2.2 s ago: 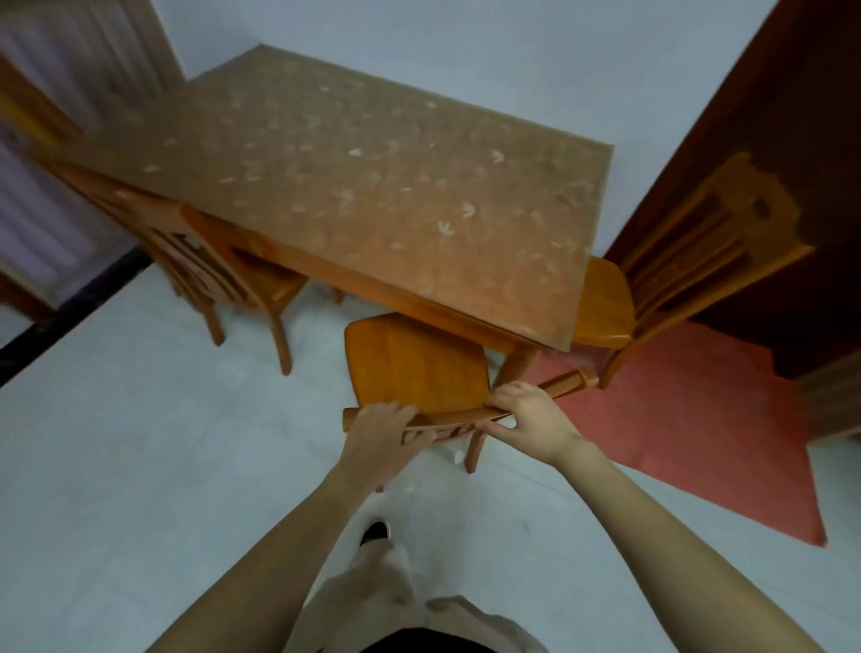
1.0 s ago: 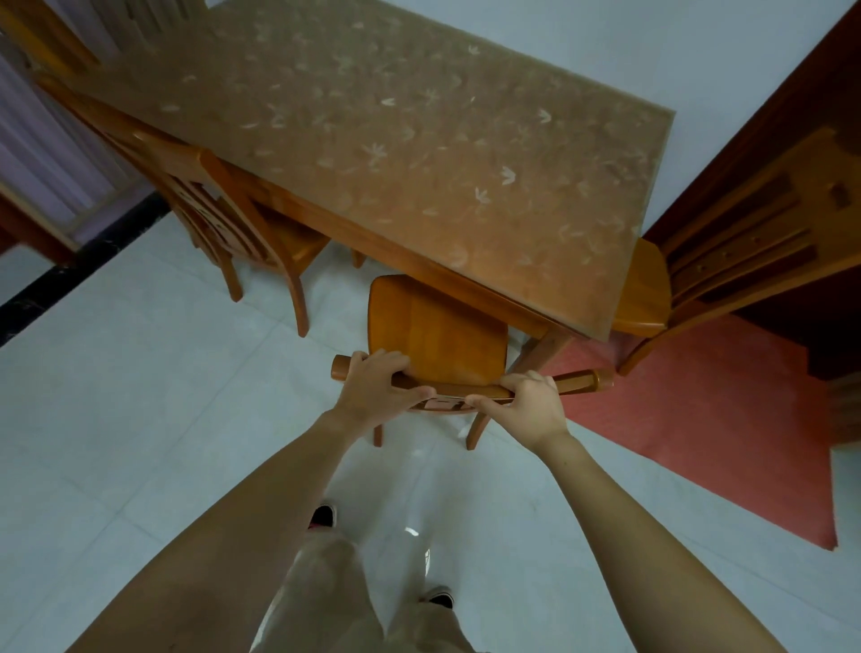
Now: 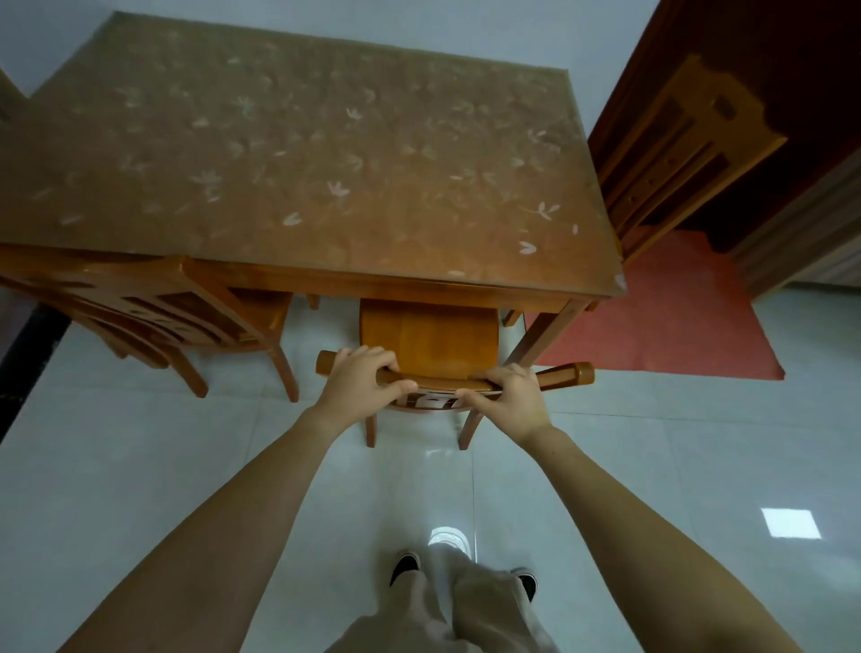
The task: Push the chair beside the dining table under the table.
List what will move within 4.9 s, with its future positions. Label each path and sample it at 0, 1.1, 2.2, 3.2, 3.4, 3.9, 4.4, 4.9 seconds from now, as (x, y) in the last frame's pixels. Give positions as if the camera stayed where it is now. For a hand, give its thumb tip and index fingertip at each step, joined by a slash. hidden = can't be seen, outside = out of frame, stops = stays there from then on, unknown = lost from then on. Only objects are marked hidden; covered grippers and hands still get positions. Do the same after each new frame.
wooden slat-back chair: (433, 368) (442, 341) (446, 332) (503, 300) stops
left hand: (417, 379)/(398, 378) (436, 330)/(411, 329) (430, 305)/(424, 299) (629, 509)/(603, 462) (788, 545)/(738, 496) outside outside outside
right hand: (459, 388)/(469, 384) (482, 334)/(486, 331) (487, 318)/(492, 298) (726, 536)/(719, 494) outside outside outside outside

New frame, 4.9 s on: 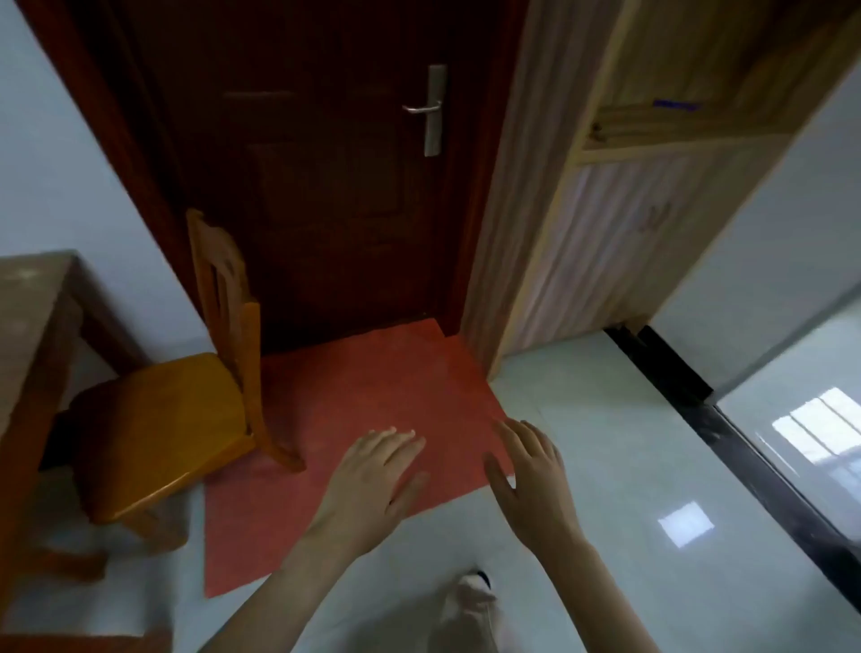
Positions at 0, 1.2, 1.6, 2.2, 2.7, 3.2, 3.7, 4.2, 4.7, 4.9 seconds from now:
wooden slat-back chair: (209, 390) (209, 390) (209, 390) (206, 355) (209, 361) (214, 379) (217, 381) (222, 372) (218, 372) (211, 376)
left hand: (421, 469)/(422, 442) (248, 204)/(235, 209) (229, 208)/(206, 220) (237, 242)/(236, 268) (242, 254)/(237, 281) (251, 284)/(242, 310) (252, 299)/(247, 324) (259, 277)/(252, 305) (247, 278)/(247, 304) (238, 286)/(237, 313)
right hand: (489, 455)/(491, 424) (273, 189)/(262, 191) (224, 183)/(205, 190) (227, 232)/(220, 250) (238, 242)/(230, 262) (251, 273)/(244, 285) (249, 274)/(243, 286) (254, 260)/(244, 266) (250, 265)/(242, 269) (245, 272)/(236, 276)

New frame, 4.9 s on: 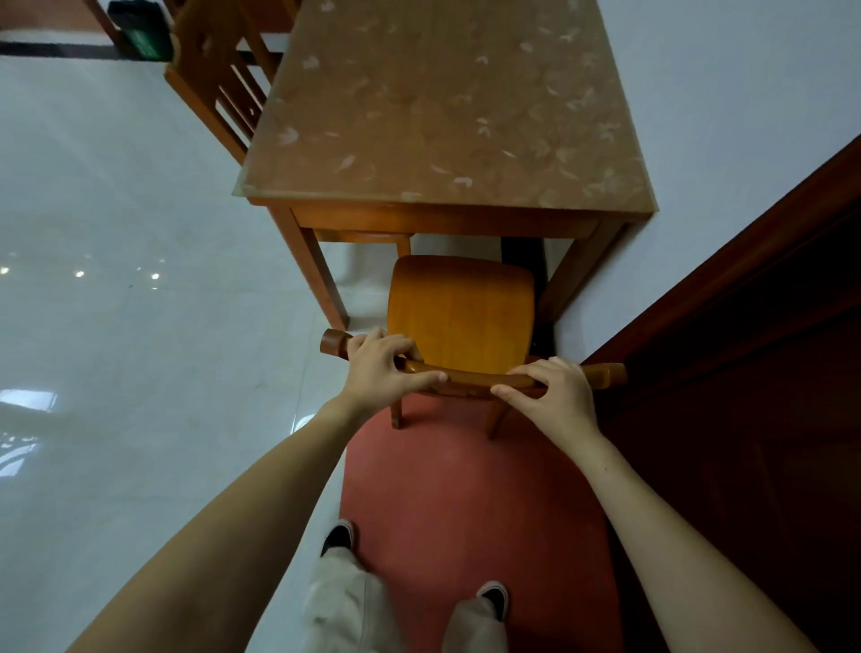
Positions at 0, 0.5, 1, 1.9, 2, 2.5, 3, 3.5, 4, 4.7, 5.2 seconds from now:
wooden slat-back chair: (463, 350) (438, 340) (426, 319) (443, 297) (448, 297) (478, 283) (497, 277) (497, 276) (500, 272) (516, 259) (519, 250)
left hand: (447, 370)/(418, 367) (402, 346)/(378, 343) (374, 313)/(352, 306) (396, 261)/(399, 260) (404, 261)/(405, 259) (466, 255)/(461, 252) (476, 249)/(458, 242) (437, 228)/(420, 234) (432, 226)/(418, 233) (474, 229)/(458, 232) (520, 234)/(485, 238)
right hand: (495, 384)/(507, 374) (449, 365)/(466, 360) (413, 335)/(435, 337) (435, 289)/(450, 286) (445, 294)/(458, 283) (507, 275)/(516, 266) (552, 268)/(555, 256) (601, 262)/(605, 257) (607, 253)/(617, 261) (598, 232)/(605, 245) (558, 240)/(560, 240)

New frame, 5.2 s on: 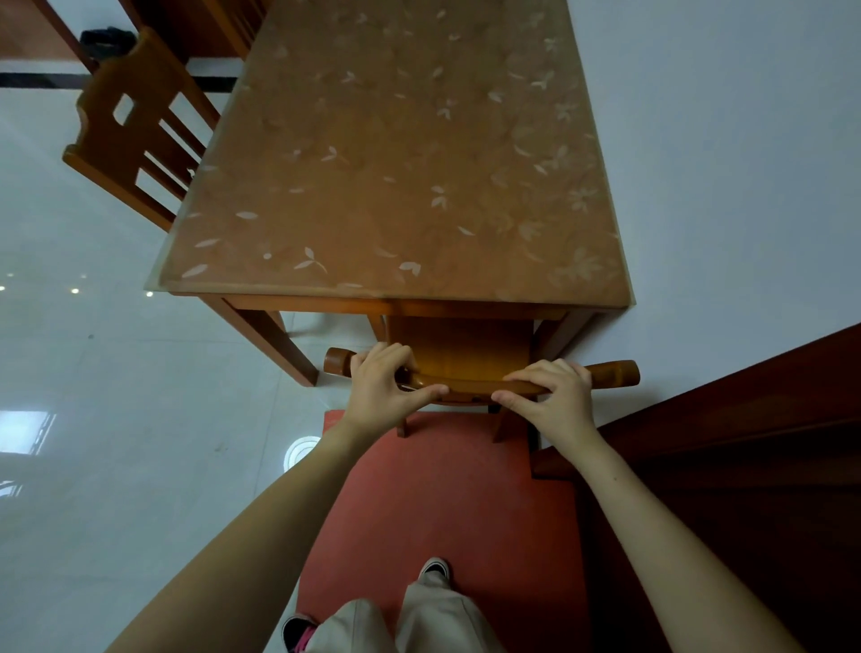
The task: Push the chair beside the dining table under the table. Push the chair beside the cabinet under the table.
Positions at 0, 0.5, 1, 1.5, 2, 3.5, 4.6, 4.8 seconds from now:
wooden slat-back chair: (461, 374) (475, 349) (473, 337) (480, 324) (454, 339) hidden hidden hidden
left hand: (447, 383)/(409, 379) (453, 356)/(415, 353) (458, 332)/(421, 329) (467, 312)/(429, 312) (399, 297)/(392, 268) outside outside outside
right hand: (494, 391)/(503, 378) (498, 359)/(506, 350) (503, 333)/(509, 326) (510, 314)/(515, 310) (496, 286)/(503, 265) outside outside outside

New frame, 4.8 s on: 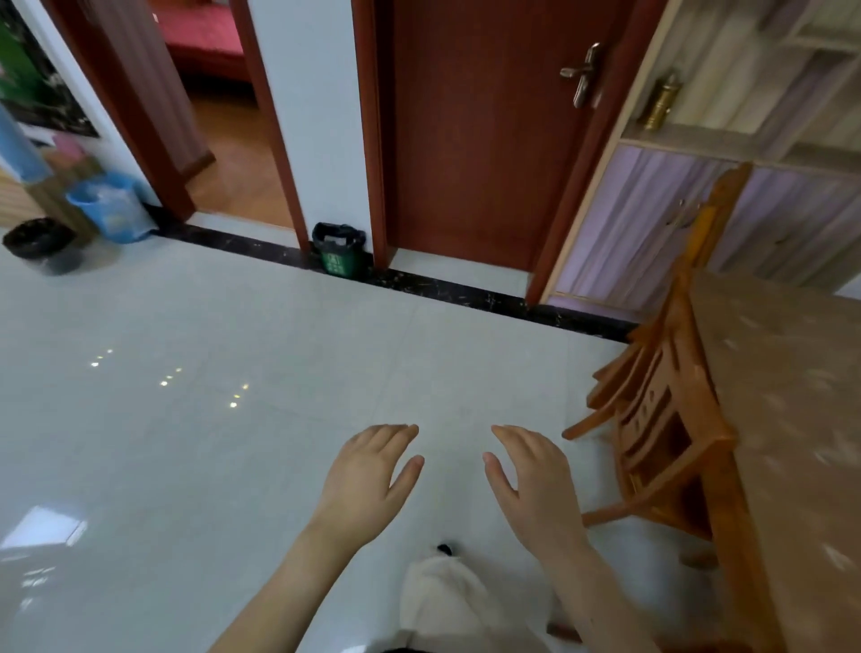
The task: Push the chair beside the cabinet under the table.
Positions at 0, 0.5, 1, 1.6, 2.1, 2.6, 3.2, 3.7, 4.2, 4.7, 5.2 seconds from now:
wooden slat-back chair: (710, 229) (710, 229) (710, 229) (710, 229) (710, 229) (727, 223) (721, 239) (743, 239) (764, 240) stops
left hand: (419, 454)/(415, 431) (454, 254)/(451, 252) (501, 148)/(504, 152) (595, 128)/(598, 135) (670, 136)/(677, 146) (717, 156)/(730, 165) (718, 182)/(715, 184) (744, 181)/(740, 184) (768, 181)/(765, 184) (770, 181)/(802, 169) (769, 190)/(779, 179)
right hand: (489, 453)/(492, 434) (512, 268)/(514, 266) (544, 175)/(552, 182) (632, 143)/(638, 154) (685, 152)/(694, 159) (715, 173)/(726, 185) (707, 195)/(708, 203) (731, 189)/(731, 196) (753, 189)/(751, 190) (747, 192)/(757, 195) (737, 197)/(765, 192)

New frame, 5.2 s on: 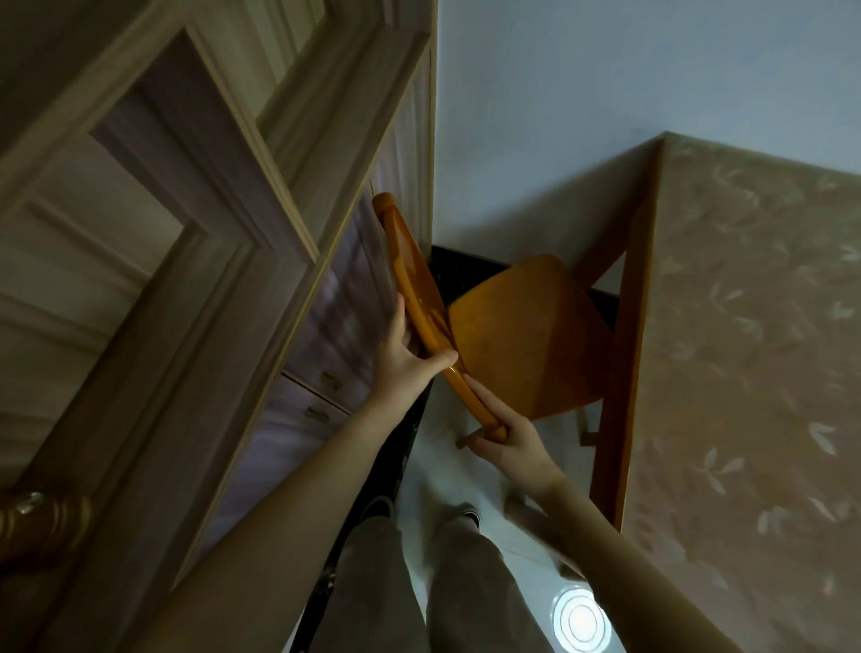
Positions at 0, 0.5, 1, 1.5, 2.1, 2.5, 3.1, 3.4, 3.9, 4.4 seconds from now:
wooden slat-back chair: (484, 339) (488, 344) (499, 332) (509, 307) (507, 312) (507, 307) (515, 293) (531, 291) (543, 291) (541, 283)
left hand: (457, 359)/(402, 298) (455, 351)/(411, 285) (459, 304)/(430, 240) (465, 233)/(447, 177) (453, 290)/(442, 266) (456, 270)/(435, 240) (470, 260)/(451, 233) (501, 250)/(481, 224) (520, 246)/(508, 220) (527, 204)/(519, 163)
right hand: (470, 444)/(467, 377) (458, 413)/(462, 375) (445, 362)/(461, 327) (438, 282)/(458, 258) (462, 324)/(466, 301) (460, 314)/(464, 289) (471, 286)/(476, 272) (501, 287)/(504, 268) (510, 282)/(527, 259) (505, 270)/(529, 225)

